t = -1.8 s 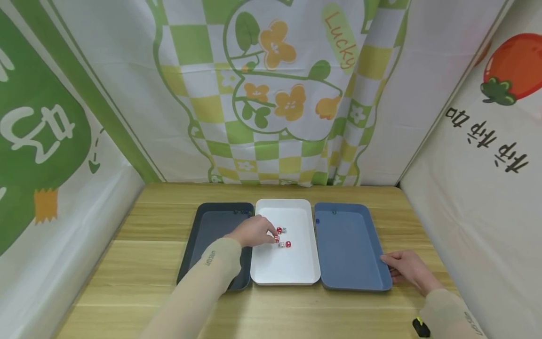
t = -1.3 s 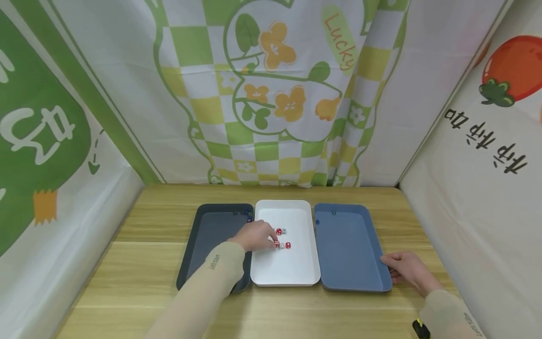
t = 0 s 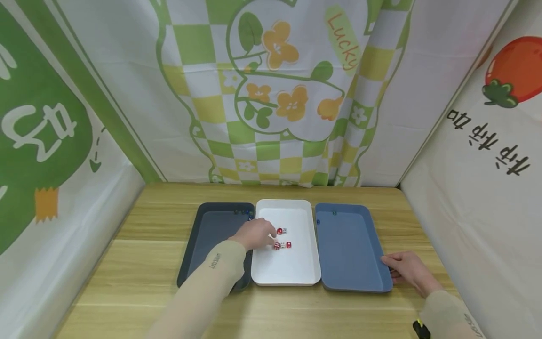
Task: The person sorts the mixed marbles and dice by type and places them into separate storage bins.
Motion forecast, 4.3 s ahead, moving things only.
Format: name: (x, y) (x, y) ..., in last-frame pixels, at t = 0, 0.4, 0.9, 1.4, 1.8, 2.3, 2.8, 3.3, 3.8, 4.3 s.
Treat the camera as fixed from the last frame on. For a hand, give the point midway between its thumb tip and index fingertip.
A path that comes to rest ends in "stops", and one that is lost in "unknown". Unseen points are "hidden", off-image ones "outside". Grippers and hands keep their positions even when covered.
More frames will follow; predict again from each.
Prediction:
left hand: (268, 239) (258, 227) (244, 217) (240, 218) (243, 219) (243, 220) (244, 222) (244, 223) (242, 224) (246, 221)

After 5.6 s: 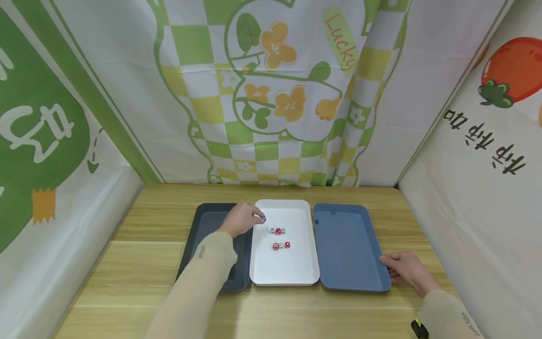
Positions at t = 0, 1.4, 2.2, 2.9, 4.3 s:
blue die: (263, 218) (273, 233) (272, 239) stops
left hand: (257, 220) (266, 234) (266, 237) (254, 219) (243, 216)

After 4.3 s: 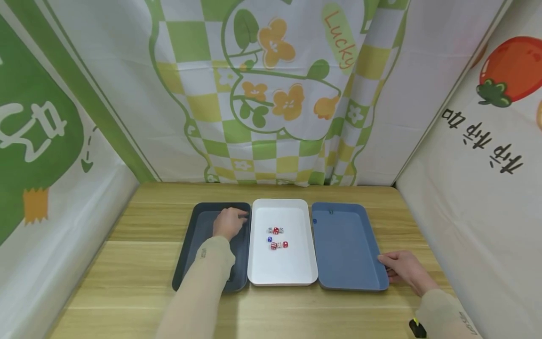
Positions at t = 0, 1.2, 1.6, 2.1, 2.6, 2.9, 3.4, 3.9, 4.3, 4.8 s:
blue marble: (246, 214) (245, 218) (245, 221) (246, 219) (251, 205) (266, 201) (296, 207) (325, 221) (336, 233) (336, 241)
left hand: (240, 216) (239, 218) (240, 220) (240, 218) (246, 206) (260, 203) (290, 207) (317, 219) (328, 232) (325, 241)

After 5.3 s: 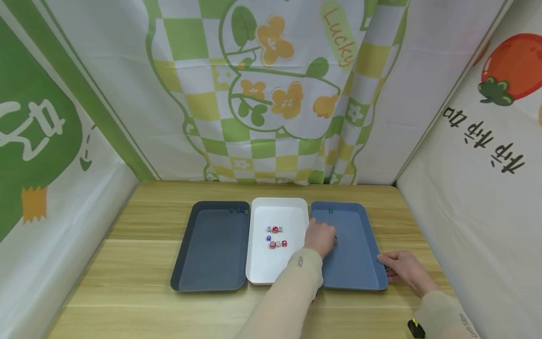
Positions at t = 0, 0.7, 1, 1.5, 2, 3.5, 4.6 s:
blue marble: (328, 228) (317, 210) stops
green glass marble: (231, 210) (231, 210) hidden hidden hidden (235, 213) (244, 217)
left hand: (325, 237) (295, 191) (265, 183) (230, 190) (227, 203) (231, 212) (240, 215)

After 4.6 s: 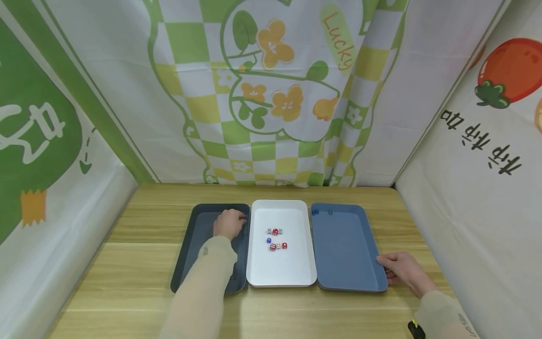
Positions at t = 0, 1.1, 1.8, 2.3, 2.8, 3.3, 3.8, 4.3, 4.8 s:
green glass marble: (244, 219) (265, 202) (308, 216) (326, 227) (333, 237) (330, 241) (325, 226) (320, 212) (320, 212)
left hand: (240, 217) (259, 204) (301, 216) (319, 225) (326, 234) (322, 238) (320, 226) (294, 199) (262, 194)

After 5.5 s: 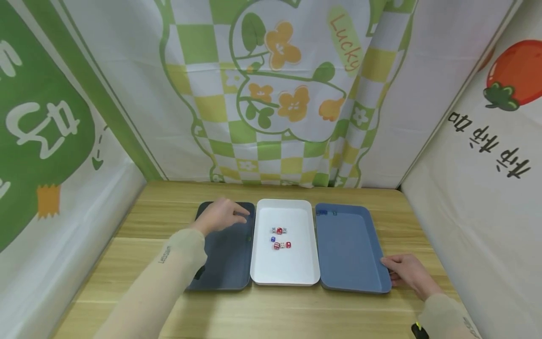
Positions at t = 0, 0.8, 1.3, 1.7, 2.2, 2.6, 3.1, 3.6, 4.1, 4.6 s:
yellowish glass marble: (248, 239) (248, 239) (248, 239) (248, 239) (248, 239) (247, 231) (268, 217) (301, 215) (325, 224) (329, 231)
left hand: (241, 217) (242, 237) (241, 238) (243, 237) (242, 237) (241, 228) (261, 217) (294, 216) (317, 222) (322, 229)

